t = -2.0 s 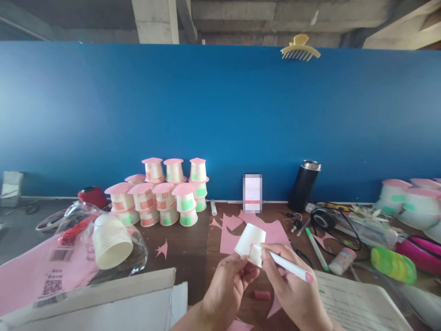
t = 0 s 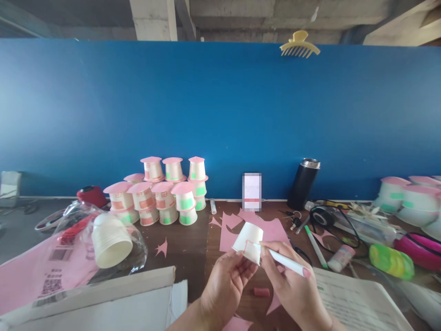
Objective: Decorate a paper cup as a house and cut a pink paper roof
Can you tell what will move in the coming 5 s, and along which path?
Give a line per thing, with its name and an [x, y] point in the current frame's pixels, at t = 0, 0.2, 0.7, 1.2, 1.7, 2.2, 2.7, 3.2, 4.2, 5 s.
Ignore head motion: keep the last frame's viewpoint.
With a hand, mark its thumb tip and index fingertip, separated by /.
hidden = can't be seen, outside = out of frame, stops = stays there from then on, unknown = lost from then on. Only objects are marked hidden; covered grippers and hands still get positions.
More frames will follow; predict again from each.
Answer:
white marker with pink end: [283, 260] [283, 261] [283, 261] [283, 260] [283, 260] [283, 261] [284, 261] [298, 259] [299, 251] [285, 265]
right hand: [265, 251]/[261, 248] [265, 252]/[261, 248] [265, 252]/[260, 248] [264, 252]/[260, 249] [264, 252]/[260, 249] [265, 252]/[261, 248] [264, 252]/[261, 249] [280, 241]/[276, 227] [285, 239]/[279, 221] [264, 255]/[262, 254]

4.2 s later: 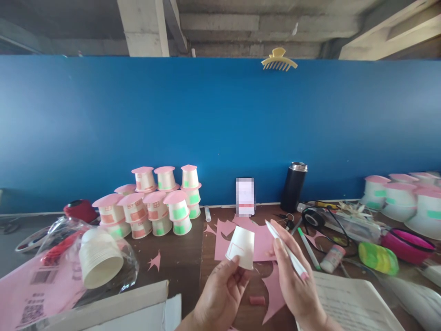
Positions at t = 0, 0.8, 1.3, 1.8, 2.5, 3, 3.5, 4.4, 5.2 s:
white marker with pink end: [289, 255] [276, 269] [274, 268] [275, 268] [275, 268] [274, 267] [272, 270] [268, 273] [285, 255]
right hand: [276, 243]/[270, 226] [256, 261]/[254, 260] [256, 260]/[253, 261] [256, 260]/[254, 260] [256, 260]/[254, 261] [256, 260]/[254, 262] [254, 261]/[251, 264] [252, 265]/[249, 270] [269, 241]/[268, 228]

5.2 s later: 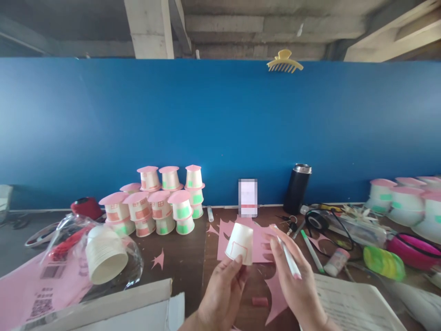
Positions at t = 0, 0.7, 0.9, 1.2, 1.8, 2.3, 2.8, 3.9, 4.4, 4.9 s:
white paper cup: [240, 244] [256, 252] [255, 253] [235, 240] [236, 241] [239, 243] [241, 243] [241, 243] [244, 245] [244, 247]
white marker with pink end: [289, 257] [282, 250] [281, 249] [287, 255] [278, 272] [277, 272] [278, 268] [273, 271] [276, 269] [278, 268]
left hand: [242, 255]/[244, 253] [256, 270]/[258, 266] [254, 268]/[255, 269] [235, 258]/[235, 255] [235, 259]/[237, 259] [240, 259]/[240, 261] [243, 259]/[240, 260] [242, 259]/[242, 262] stops
right hand: [274, 243]/[272, 229] [266, 240]/[262, 231] [266, 241]/[264, 232] [275, 244]/[273, 230] [261, 260]/[257, 255] [259, 261]/[257, 264] [259, 258]/[260, 262] [257, 263]/[260, 272] [259, 261]/[260, 266] [261, 259]/[261, 263]

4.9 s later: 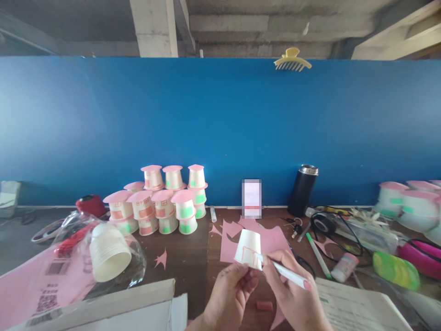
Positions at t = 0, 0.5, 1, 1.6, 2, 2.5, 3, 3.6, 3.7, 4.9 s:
right hand: [266, 262]/[266, 266] [264, 262]/[267, 272] [264, 264]/[269, 276] [266, 261]/[267, 267] [265, 261]/[268, 268] [265, 263]/[269, 274] [264, 264]/[269, 278] [266, 261]/[267, 266] [266, 261]/[267, 266] [263, 264]/[267, 276]

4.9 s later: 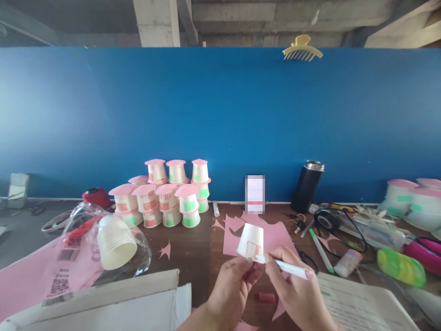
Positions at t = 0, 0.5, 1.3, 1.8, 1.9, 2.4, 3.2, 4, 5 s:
left hand: [255, 256]/[256, 261] [258, 257]/[257, 265] [258, 257]/[258, 265] [259, 257]/[259, 266] [260, 257]/[260, 265] [260, 258]/[259, 267] [260, 258]/[261, 268] [262, 258]/[264, 269] [259, 260]/[264, 275]
right hand: [266, 257]/[270, 269] [266, 257]/[272, 270] [265, 258]/[272, 273] [269, 254]/[270, 259] [268, 255]/[270, 265] [269, 253]/[270, 260] [269, 254]/[269, 258] [268, 252]/[271, 262] [267, 256]/[275, 274]

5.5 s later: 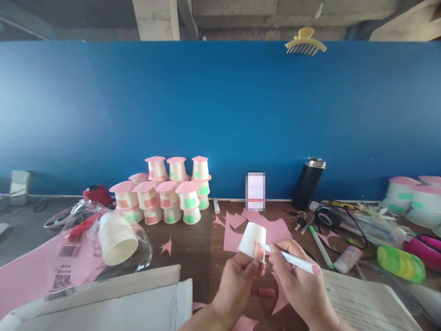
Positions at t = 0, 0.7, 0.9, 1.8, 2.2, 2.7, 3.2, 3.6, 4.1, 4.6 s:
right hand: [271, 248]/[271, 257] [270, 249]/[271, 258] [269, 250]/[271, 263] [269, 250]/[275, 266] [269, 250]/[274, 265] [267, 253]/[277, 272] [268, 252]/[275, 270] [268, 252]/[273, 269] [268, 251]/[274, 267] [267, 252]/[276, 271]

